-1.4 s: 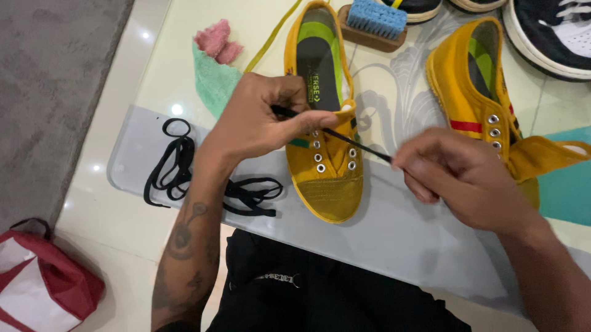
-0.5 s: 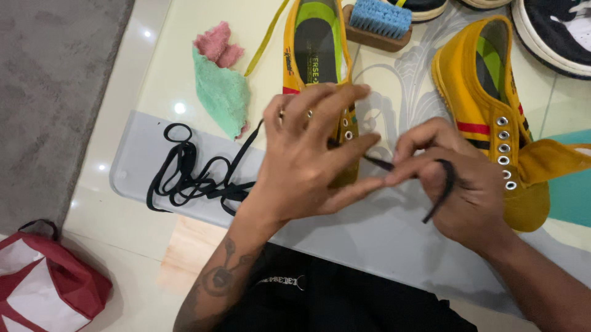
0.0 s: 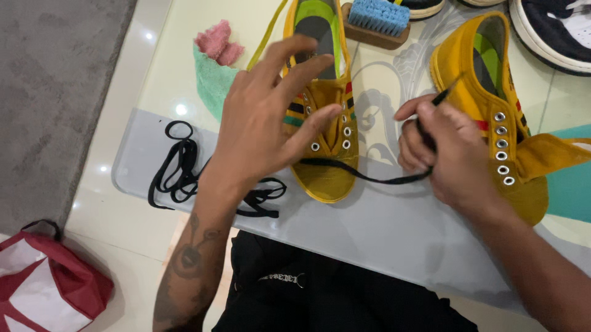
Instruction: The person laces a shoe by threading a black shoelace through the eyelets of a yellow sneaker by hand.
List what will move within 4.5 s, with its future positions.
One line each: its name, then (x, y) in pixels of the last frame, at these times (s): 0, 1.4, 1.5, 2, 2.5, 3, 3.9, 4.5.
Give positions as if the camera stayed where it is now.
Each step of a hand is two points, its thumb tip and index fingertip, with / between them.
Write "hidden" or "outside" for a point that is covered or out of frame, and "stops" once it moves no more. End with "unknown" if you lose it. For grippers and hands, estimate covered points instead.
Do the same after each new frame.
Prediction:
yellow sneaker: (321, 97) (336, 99) (335, 98) (334, 114) (335, 116) (336, 113) (332, 116) (332, 115)
black shoelace: (346, 169) (350, 168) (351, 168) (341, 178) (353, 179) (350, 179) stops
left hand: (338, 105)/(327, 63) (335, 150)/(314, 104) (338, 155)/(318, 117) (309, 125)/(312, 127) (349, 154)/(347, 148) (332, 153)/(336, 154) (324, 159)/(344, 146) (332, 163)/(338, 149)
right hand: (421, 105)/(399, 121) (388, 136)/(377, 147) (393, 132)/(381, 142) (391, 134)/(383, 134) (382, 153)/(383, 147) (370, 156)/(373, 152) (390, 152)/(396, 147) (384, 164)/(386, 160)

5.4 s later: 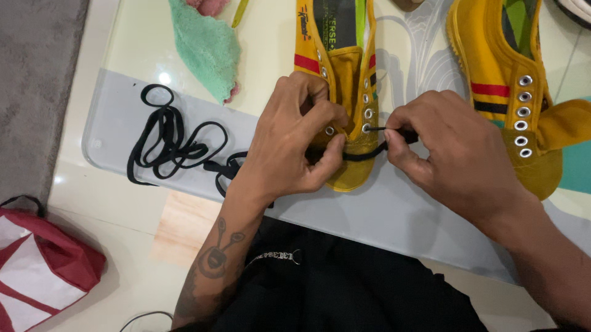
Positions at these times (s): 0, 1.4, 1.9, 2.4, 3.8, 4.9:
black shoelace: (355, 157) (336, 153) (337, 154) (341, 154) (335, 152) (333, 151)
left hand: (341, 134)/(341, 120) (319, 120)/(327, 115) (313, 120)/(322, 114) (323, 120)/(330, 114) (314, 111)/(326, 108) (308, 111)/(322, 91)
right hand: (387, 131)/(396, 131) (357, 116)/(357, 111) (391, 122)/(390, 120) (391, 129)/(393, 130) (348, 118)/(348, 105) (341, 121)/(336, 116)

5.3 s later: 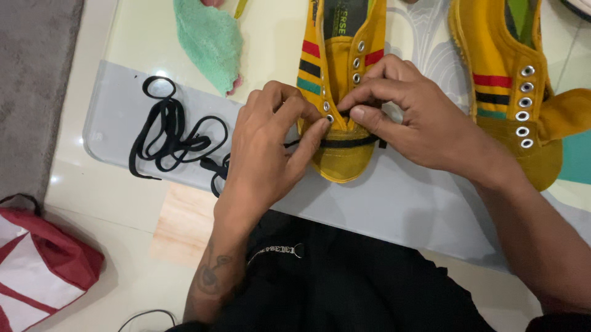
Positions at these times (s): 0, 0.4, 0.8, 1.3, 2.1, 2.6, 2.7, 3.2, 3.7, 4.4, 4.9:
black shoelace: (334, 143) (309, 128) (301, 104) (301, 104) (311, 150) (299, 136) (282, 128) (303, 141) (299, 155) (342, 112) (299, 115)
left hand: (324, 120)/(314, 118) (263, 95)/(255, 78) (255, 84)/(254, 95) (262, 93)/(273, 91) (313, 121)/(315, 100) (284, 119)/(299, 104) (229, 70)/(232, 72) (303, 111)/(304, 116) (303, 102)/(306, 106) (308, 110)/(315, 91) (269, 104)/(275, 74)
right hand: (354, 112)/(338, 106) (355, 117)/(342, 106) (354, 119)/(341, 105) (352, 146)/(340, 111) (352, 147)/(348, 103) (348, 146)/(345, 99) (351, 148)/(346, 102) (350, 148)/(343, 139) (355, 175)/(368, 172) (403, 91)/(407, 65) (357, 149)/(358, 93)

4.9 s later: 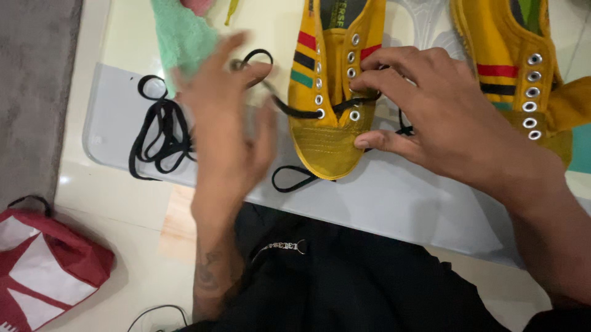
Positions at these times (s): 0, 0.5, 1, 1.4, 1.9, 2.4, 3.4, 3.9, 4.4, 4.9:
black shoelace: (297, 113) (284, 106) (294, 97) (297, 115) (292, 97) (291, 110) (239, 77) (272, 90) (280, 85) (276, 76)
left hand: (266, 103)/(272, 72) (219, 80)/(212, 51) (281, 85)/(276, 76) (331, 142)/(308, 112) (307, 108)/(299, 84) (321, 121)/(310, 98) (315, 108)/(311, 107) (287, 88)/(274, 61) (301, 91)/(292, 76) (274, 81)/(266, 68)
right hand: (358, 146)/(358, 89) (358, 145)/(359, 84) (358, 144)/(358, 83) (357, 143)/(357, 83) (358, 142)/(358, 84) (357, 142)/(357, 83) (358, 142)/(342, 90) (353, 145)/(342, 98) stops

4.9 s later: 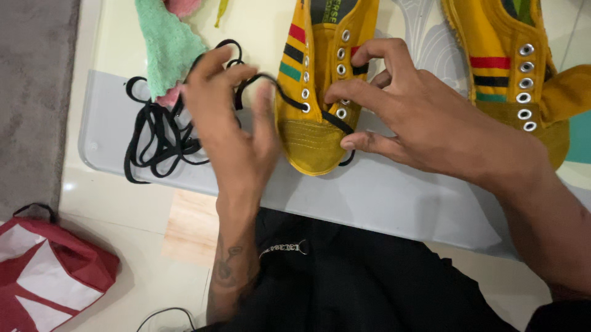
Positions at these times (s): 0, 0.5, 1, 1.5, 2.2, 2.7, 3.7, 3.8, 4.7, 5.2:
yellow sneaker: (323, 68) (323, 69) (322, 69) (327, 65) (332, 65) (328, 65) (335, 67) (334, 67) (331, 59) (330, 58)
black shoelace: (263, 77) (270, 87) (262, 97) (224, 78) (224, 87) (225, 86) (230, 92) (229, 93) (225, 86) (220, 83)
left hand: (261, 82)/(252, 70) (253, 77)/(249, 81) (277, 90)/(275, 96) (348, 123)/(336, 105) (348, 115)/(357, 125) (340, 113)/(326, 113) (327, 111)/(330, 114) (328, 110)/(327, 112) (333, 112)/(336, 66) (311, 93)/(320, 86)
right hand: (347, 146)/(332, 97) (347, 144)/(331, 99) (348, 145)/(330, 98) (349, 147)/(328, 84) (359, 118)/(349, 75) (345, 125)/(350, 76) (365, 119)/(337, 59) (374, 110)/(387, 59) (358, 110)/(367, 101) (346, 99)/(349, 95)

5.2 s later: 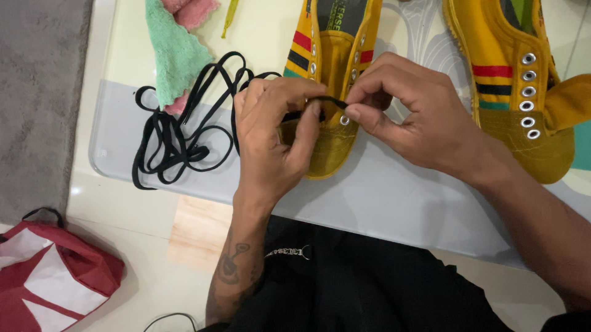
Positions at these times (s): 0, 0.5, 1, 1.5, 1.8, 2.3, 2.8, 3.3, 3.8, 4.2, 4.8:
yellow sneaker: (332, 68) (329, 72) (334, 72) (338, 73) (337, 75) (333, 75) (334, 77) (332, 78) (333, 78) (329, 78) (329, 82)
black shoelace: (226, 92) (219, 93) (224, 91) (225, 91) (226, 90) (227, 91) (227, 94) (225, 96) (224, 97) (219, 96) (214, 100)
left hand: (314, 102)/(323, 95) (314, 99)/(323, 95) (327, 118)/(329, 108) (324, 101)/(330, 102) (323, 96)/(327, 101) (325, 106)/(332, 116) (332, 105)/(332, 112) (334, 110)/(334, 115) (334, 110)/(342, 111) (304, 110)/(322, 88) (346, 157)/(334, 97)
right hand: (349, 107)/(352, 104) (359, 109)/(334, 77) (354, 112)/(357, 93) (358, 112)/(361, 95) (359, 109)/(360, 94) (356, 110)/(357, 94) (352, 112)/(356, 90) (350, 114)/(352, 87) (347, 137)/(362, 134) (413, 147)/(420, 142) (388, 150)/(401, 144)

